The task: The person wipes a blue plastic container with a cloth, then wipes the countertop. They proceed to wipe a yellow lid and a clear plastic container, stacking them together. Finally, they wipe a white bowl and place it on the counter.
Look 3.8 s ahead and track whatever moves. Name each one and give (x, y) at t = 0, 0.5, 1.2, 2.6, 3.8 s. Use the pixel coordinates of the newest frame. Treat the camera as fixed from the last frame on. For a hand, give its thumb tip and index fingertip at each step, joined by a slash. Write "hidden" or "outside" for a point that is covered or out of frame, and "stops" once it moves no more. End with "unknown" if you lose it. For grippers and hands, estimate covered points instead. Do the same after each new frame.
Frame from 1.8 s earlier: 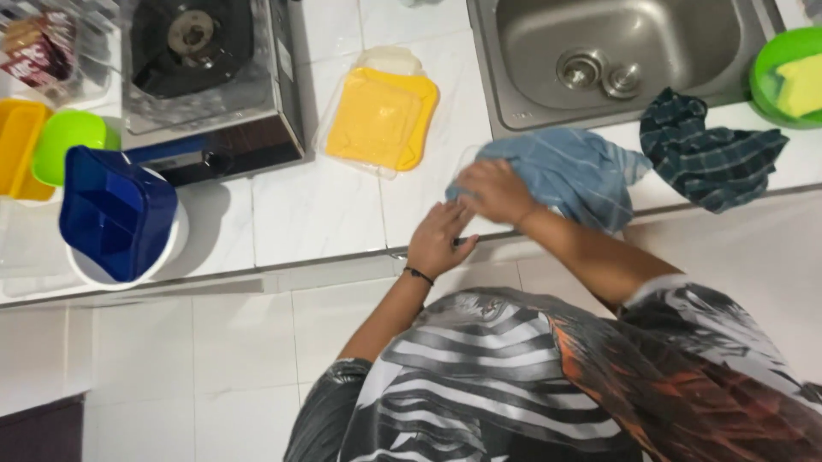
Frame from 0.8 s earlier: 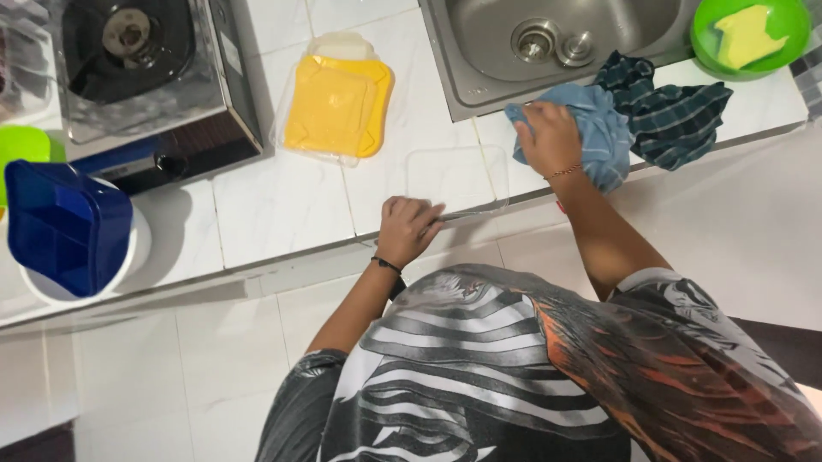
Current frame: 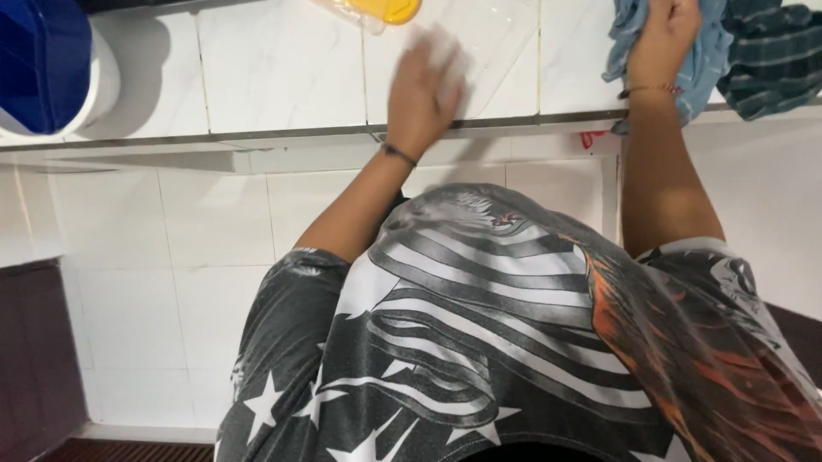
light blue striped cloth: (681, 54) (617, 35) (631, 33) hidden hidden
small clear plastic lid: (482, 54) (480, 55) (461, 46) (83, 30) outside
left hand: (451, 80)/(439, 46) (456, 133)/(462, 113) (444, 114)/(444, 106) outside outside
right hand: outside/(654, 9) (513, 16)/outside (541, 12)/outside (190, 20)/outside (283, 69)/outside

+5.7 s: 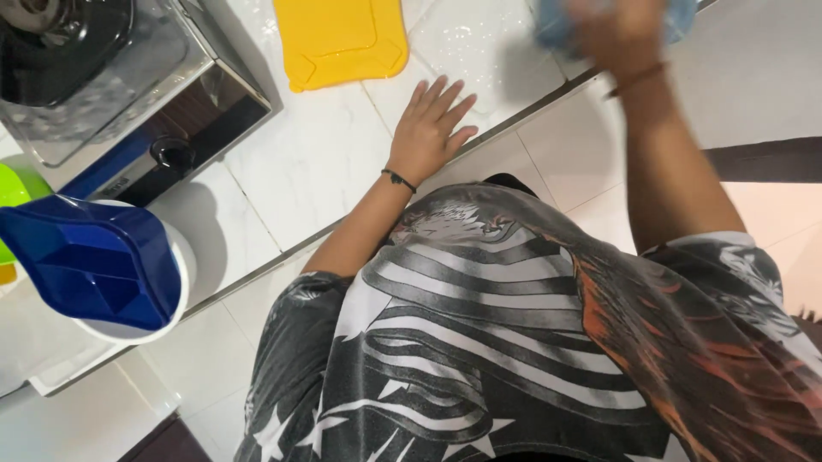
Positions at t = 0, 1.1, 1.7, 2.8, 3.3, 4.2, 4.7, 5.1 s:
light blue striped cloth: (616, 21) (573, 45) (592, 50) (680, 2) outside (643, 30) (671, 18) (652, 15)
large clear square lid: (469, 58) (472, 68) (475, 61) (523, 77) (511, 63) (526, 92) (528, 91) (525, 81)
left hand: (474, 130)/(475, 98) (470, 137)/(469, 107) (470, 135)/(473, 112) (513, 134)/(505, 126) (455, 112)/(458, 110) (511, 143)/(505, 122) stops
right hand: (554, 25)/(566, 6) (463, 56)/(462, 28) (492, 84)/(492, 53) (587, 17)/outside outside (510, 80)/(497, 69) (555, 66)/(538, 46) (527, 68)/(515, 39)

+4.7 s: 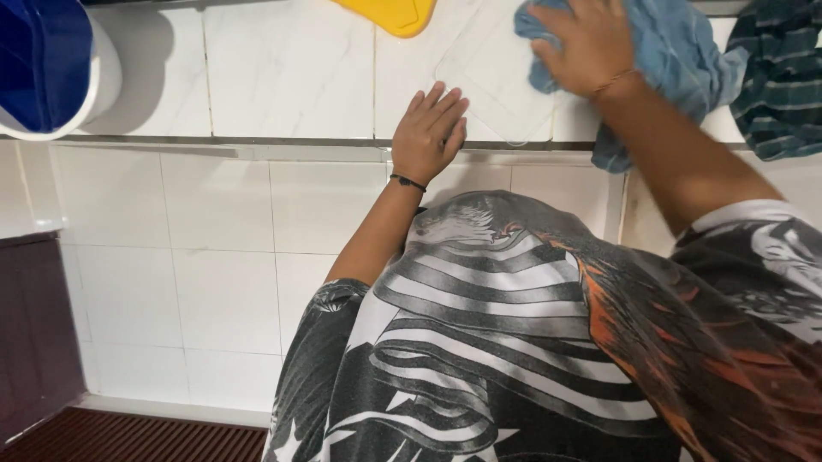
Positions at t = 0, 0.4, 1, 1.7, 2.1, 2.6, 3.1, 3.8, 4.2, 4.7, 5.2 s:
light blue striped cloth: (645, 62) (631, 51) (624, 56) (601, 52) (634, 51) (626, 42) (640, 46) (620, 52) (603, 43) (623, 53) (603, 62)
large clear square lid: (498, 77) (498, 65) (493, 53) (485, 46) (488, 51) (489, 52) (490, 57) (494, 60) (491, 58) (487, 65) (484, 68)
left hand: (461, 121)/(464, 102) (462, 117)/(466, 97) (464, 117)/(469, 91) (463, 119)/(457, 90) (462, 119)/(468, 92) (462, 121)/(468, 94) (463, 121)/(468, 94) (468, 126)/(474, 99) (468, 124)/(473, 98) (465, 125)/(469, 99) (463, 124)/(446, 89)
right hand: (531, 63)/(523, 34) (506, 53)/(505, 16) (518, 87)/(518, 50) (478, 95)/(461, 65) (522, 91)/(513, 56) (493, 36)/(488, 4) (535, 83)/(531, 58) (473, 49)/(472, 10) (471, 28)/outside (514, 51)/(521, 16) (498, 124)/(480, 97)

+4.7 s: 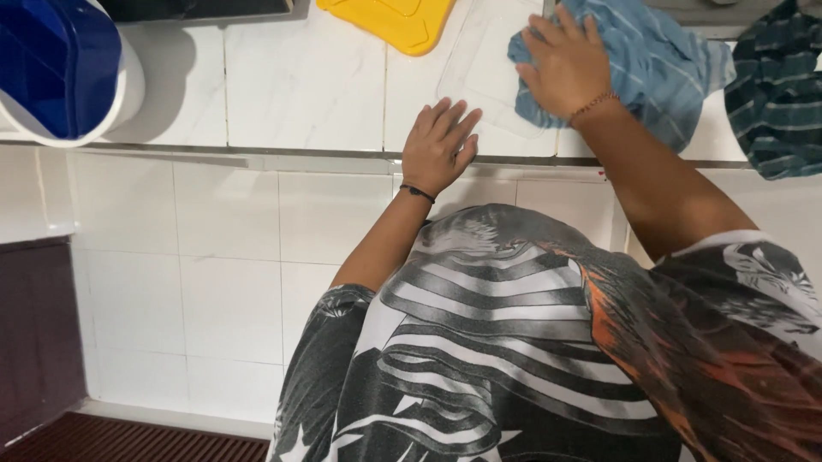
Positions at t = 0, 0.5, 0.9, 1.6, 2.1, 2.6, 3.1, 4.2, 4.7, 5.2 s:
light blue striped cloth: (629, 67) (609, 76) (688, 68) (678, 75) (679, 58) (616, 80) (613, 82) (629, 68) (616, 67) (634, 68)
large clear square lid: (495, 77) (492, 80) (501, 77) (485, 72) (510, 65) (507, 76) (506, 79) (502, 86) (495, 85) (490, 82)
left hand: (472, 136)/(477, 110) (470, 135)/(454, 100) (478, 157)/(468, 116) (438, 85)/(429, 86) (475, 135)/(474, 116) (492, 158)/(493, 129) (495, 162)/(497, 134) (485, 149)/(491, 123) stops
right hand: (521, 64)/(528, 31) (505, 135)/(487, 108) (606, 76)/(612, 50) (598, 75)/(601, 50) (686, 20)/outside (476, 103)/(466, 76) (476, 94)/(465, 65) (501, 116)/(492, 88) (484, 77)/(477, 53) (527, 62)/(523, 34)

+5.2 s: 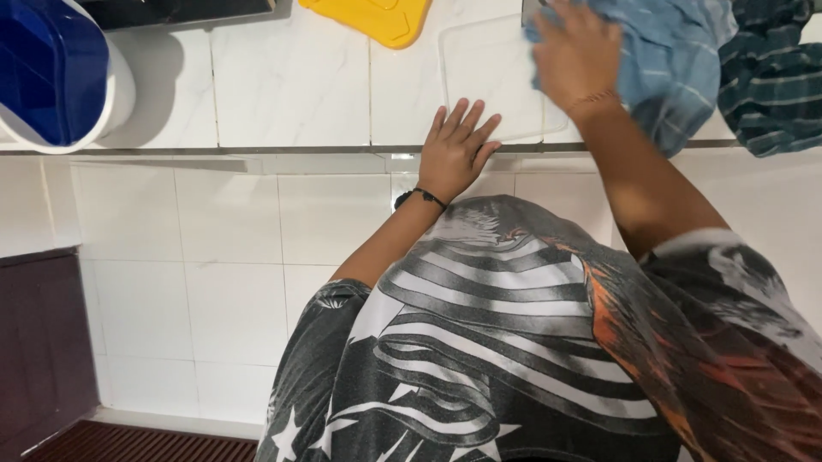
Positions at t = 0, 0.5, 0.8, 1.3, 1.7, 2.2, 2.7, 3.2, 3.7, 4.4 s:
light blue striped cloth: (649, 62) (653, 64) (645, 64) (617, 53) (638, 63) (634, 60) (641, 64) (650, 32) (618, 54) (616, 62)
large clear square lid: (501, 77) (500, 81) (498, 76) (496, 78) (501, 74) (510, 79) (508, 80) (507, 82) (478, 69) (476, 76)
left hand: (495, 144)/(497, 117) (495, 146)/(496, 119) (495, 145)/(496, 118) (493, 142)/(498, 118) (494, 142)/(498, 117) (499, 149)/(499, 129) (499, 148)/(495, 130) (481, 150)/(493, 111) (470, 142)/(467, 103) (472, 145)/(468, 107)
right hand: (538, 57)/(535, 28) (527, 52)/(522, 26) (520, 52)/(514, 29) (510, 50)/(499, 32) (527, 113)/(524, 89) (486, 100)/(475, 73) (543, 133)/(531, 111) (640, 27)/(651, 3) (494, 68)/(491, 30) (513, 99)/(502, 65)

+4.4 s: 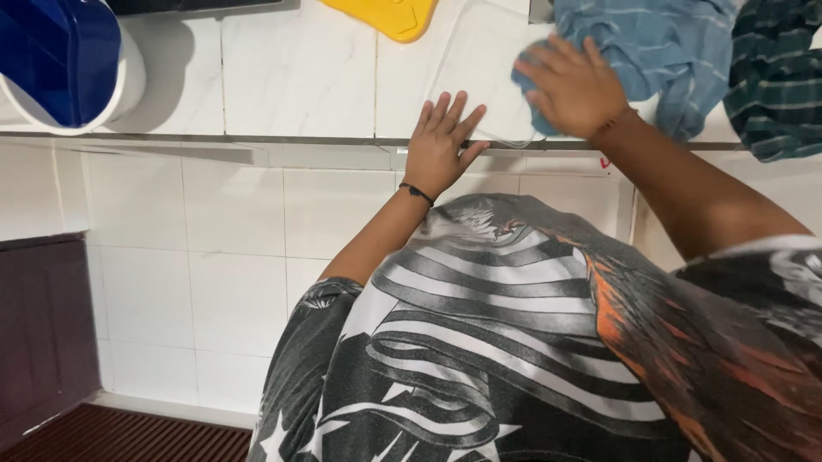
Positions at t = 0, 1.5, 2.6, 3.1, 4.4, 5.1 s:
light blue striped cloth: (636, 58) outside (754, 116) stops
large clear square lid: (491, 74) (488, 65) (352, 41) (278, 31) (315, 31) (258, 0)
left hand: (486, 144)/(482, 105) (479, 119)/(479, 105) (289, 103)/(294, 90) (235, 99)/(206, 66) (293, 123)/(287, 96) (381, 141)/(397, 133)
right hand: (527, 97)/(516, 63) (564, 37)/(557, 20) (447, 45)/(435, 30) outside outside (551, 58)/(534, 50)

